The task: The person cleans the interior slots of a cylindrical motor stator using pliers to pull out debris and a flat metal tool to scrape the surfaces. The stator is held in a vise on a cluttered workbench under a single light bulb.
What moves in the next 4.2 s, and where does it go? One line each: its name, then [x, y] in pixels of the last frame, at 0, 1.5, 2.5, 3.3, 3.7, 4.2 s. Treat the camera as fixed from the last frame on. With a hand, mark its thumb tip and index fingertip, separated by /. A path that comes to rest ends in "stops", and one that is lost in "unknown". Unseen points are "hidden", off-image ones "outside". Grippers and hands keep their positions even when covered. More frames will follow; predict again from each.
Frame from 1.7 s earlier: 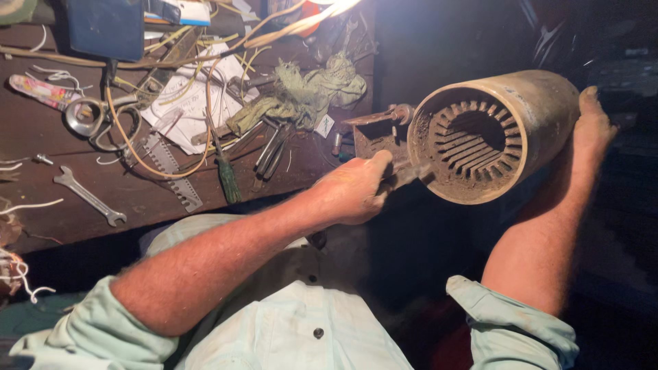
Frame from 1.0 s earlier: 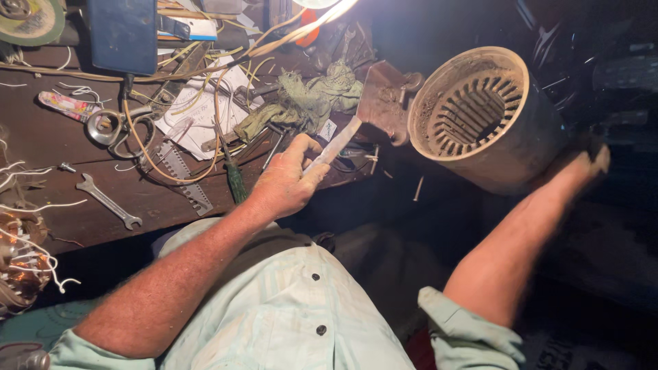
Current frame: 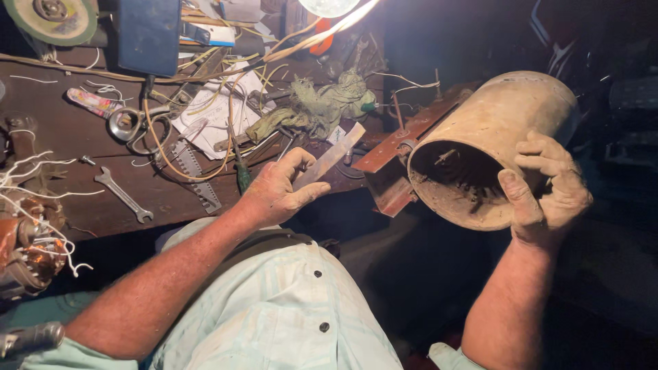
cylindrical motor stator: [491, 150] [479, 129] [482, 131] [478, 127] [479, 126] [481, 148]
flat metal scraping tool: [327, 159] [416, 97] [454, 104] [361, 128] [365, 148] [360, 178]
rusty red swivel vise bracket: [396, 159] [384, 109] [384, 109] [391, 109] [388, 111] [386, 131]
left hand: [325, 189]/[311, 171] [443, 96]/[446, 90] [464, 108]/[481, 94] [367, 143]/[366, 124] [363, 158]/[365, 151] [356, 188]/[365, 178]
right hand: [501, 169]/[519, 156] [552, 81]/[551, 75] [553, 88]/[554, 82] [559, 84]/[567, 82] [561, 86]/[568, 80] [557, 113]/[560, 110]

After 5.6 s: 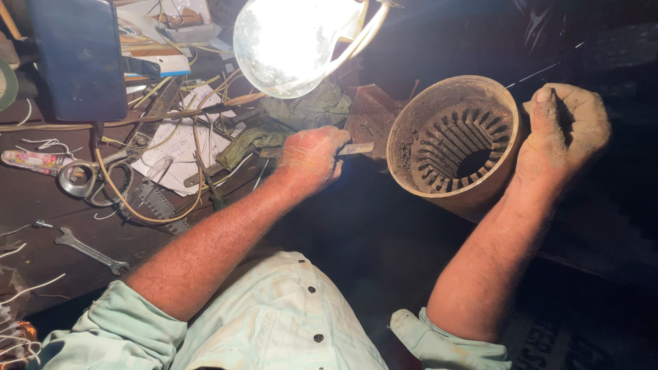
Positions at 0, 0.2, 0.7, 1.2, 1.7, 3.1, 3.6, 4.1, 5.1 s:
cylindrical motor stator: [459, 146] [458, 147] [456, 163] [467, 171] [466, 163] [460, 154] [462, 155] [456, 155] [455, 158]
flat metal scraping tool: [347, 150] [345, 160] [342, 192] [341, 214] [340, 190] [336, 181] stops
rusty red swivel vise bracket: [371, 121] [370, 124] [369, 144] [363, 161] [371, 145] stops
left hand: [337, 162]/[342, 145] [334, 169]/[340, 152] [334, 202]/[346, 185] [334, 231]/[349, 202] [330, 202]/[339, 181] [332, 192]/[335, 174] [332, 192]/[336, 173] [325, 190]/[335, 171] [332, 193]/[330, 175]
right hand: [541, 97]/[543, 96] [535, 102]/[538, 101] [540, 118]/[545, 117] [572, 160]/[581, 160] [546, 205]/[523, 161] [553, 188]/[534, 166] [534, 205]/[521, 168] [557, 162]/[534, 150] [559, 156]/[536, 149]

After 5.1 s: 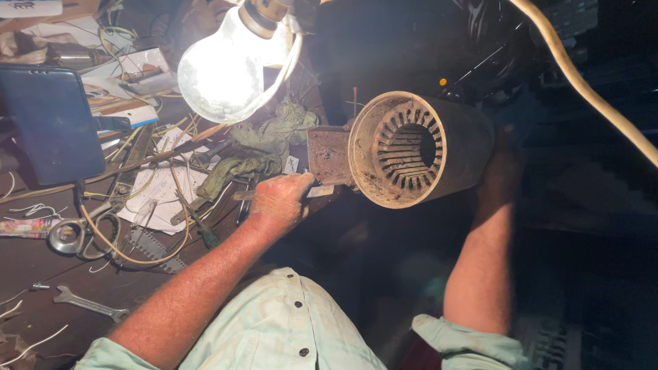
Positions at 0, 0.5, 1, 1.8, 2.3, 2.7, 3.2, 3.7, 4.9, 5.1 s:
flat metal scraping tool: [308, 192] [308, 193] [306, 191] [305, 190] [336, 158] [352, 149] [361, 146] [386, 139] [348, 144] [360, 143]
left hand: [312, 203]/[307, 187] [304, 205]/[307, 185] [301, 199]/[304, 183] [302, 197]/[304, 184] [335, 170]/[330, 161] [346, 156]/[351, 139] [366, 150]/[353, 142] [384, 154]/[377, 150] [314, 165]/[326, 146] [333, 170]/[344, 145]
right hand: [508, 128]/[490, 126] [503, 168]/[484, 151] [503, 158]/[480, 146] [505, 143]/[490, 138] [506, 148]/[490, 142] [507, 149]/[490, 138] [508, 149]/[488, 140] [510, 152]/[492, 138] stops

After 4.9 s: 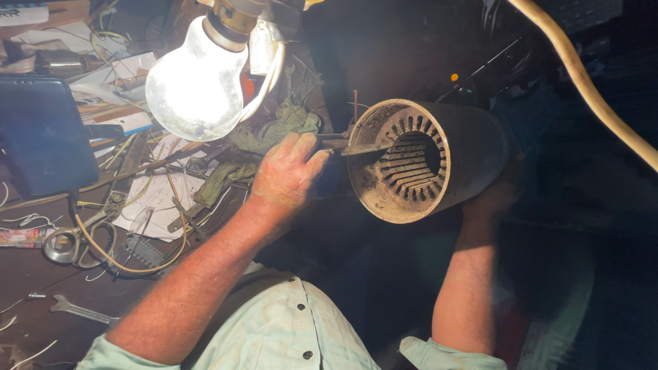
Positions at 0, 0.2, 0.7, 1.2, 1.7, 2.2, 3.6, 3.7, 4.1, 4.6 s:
cylindrical motor stator: [426, 159] [427, 159] [425, 161] [426, 157] [423, 155] [422, 150] [435, 148] [437, 147] [440, 167] [421, 147]
flat metal scraping tool: [347, 151] [360, 149] [356, 149] [376, 149] [290, 151] [348, 146] [256, 167] [257, 171] [249, 167] [222, 174]
rusty red swivel vise bracket: [331, 166] [331, 166] [331, 166] [331, 166] [331, 166] [331, 166] [364, 175] [368, 175] [361, 191] [323, 180]
left hand: [312, 172]/[324, 153] [332, 177]/[344, 151] [331, 172]/[343, 149] [347, 165]/[359, 147] [263, 168]/[263, 153] [310, 172]/[322, 151] [240, 184]/[238, 179] [246, 185]/[241, 179] [240, 192]/[227, 191] [217, 197]/[205, 194]
right hand: [517, 157]/[504, 140] [521, 158]/[503, 139] [519, 162]/[497, 138] [520, 158]/[494, 135] [517, 161]/[495, 140] [521, 159]/[498, 135] [499, 66]/[495, 72] [487, 62]/[489, 67] [452, 86]/[444, 93] [458, 88]/[453, 76]

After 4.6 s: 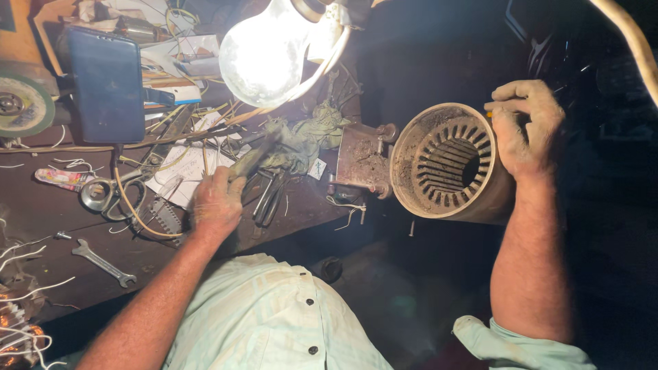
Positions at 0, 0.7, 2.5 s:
cylindrical motor stator: [452, 164] [450, 175] [447, 178]
flat metal scraping tool: [252, 159] [234, 168] [215, 177]
rusty red swivel vise bracket: [363, 160] [363, 172] [379, 229]
left hand: [243, 180]/[233, 175] [222, 187]/[213, 177] [200, 214]/[191, 199]
right hand: [502, 112]/[498, 99] [481, 142]/[489, 141] [487, 187]/[501, 186]

